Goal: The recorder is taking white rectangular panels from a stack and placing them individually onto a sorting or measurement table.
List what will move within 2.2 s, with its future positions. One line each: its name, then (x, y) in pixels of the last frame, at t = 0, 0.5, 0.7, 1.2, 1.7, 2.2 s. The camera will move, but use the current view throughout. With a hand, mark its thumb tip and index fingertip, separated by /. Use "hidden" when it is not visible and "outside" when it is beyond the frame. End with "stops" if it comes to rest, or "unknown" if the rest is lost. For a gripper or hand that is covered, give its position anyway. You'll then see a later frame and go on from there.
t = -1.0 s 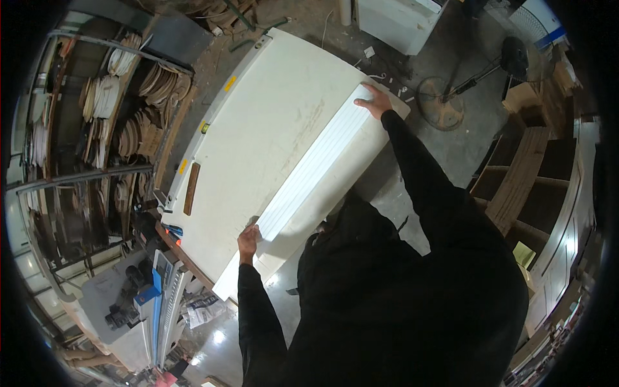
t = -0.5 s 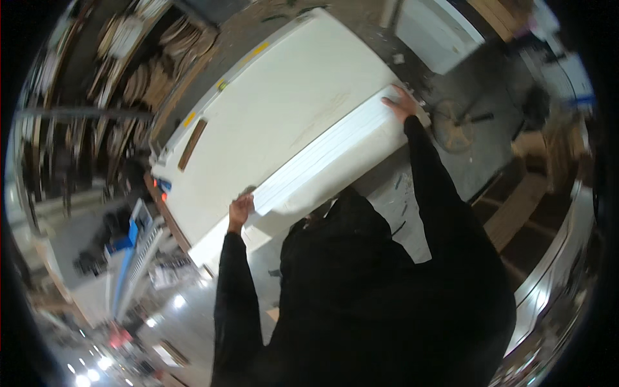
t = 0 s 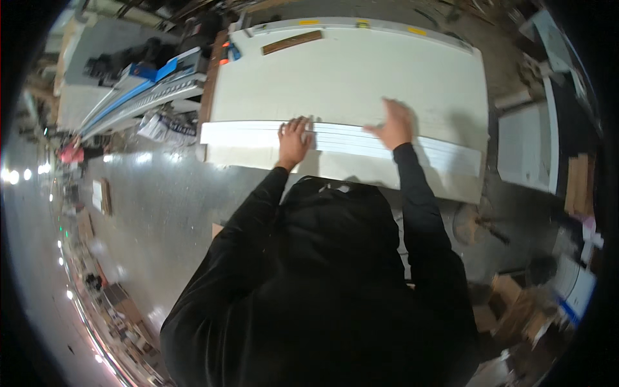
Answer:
bundle of long white panels: (340, 139) (326, 135) (323, 133) (299, 163) (205, 165) (195, 254)
left hand: (310, 135)/(307, 119) (276, 191)/(272, 186) (291, 187)/(289, 181) (325, 192)/(333, 172) (208, 172)/(218, 165) (190, 259)/(197, 258)
right hand: (366, 127)/(386, 99) (342, 150)/(336, 117) (346, 149)/(343, 120) (353, 195)/(344, 162) (232, 180)/(237, 164) (188, 241)/(197, 228)

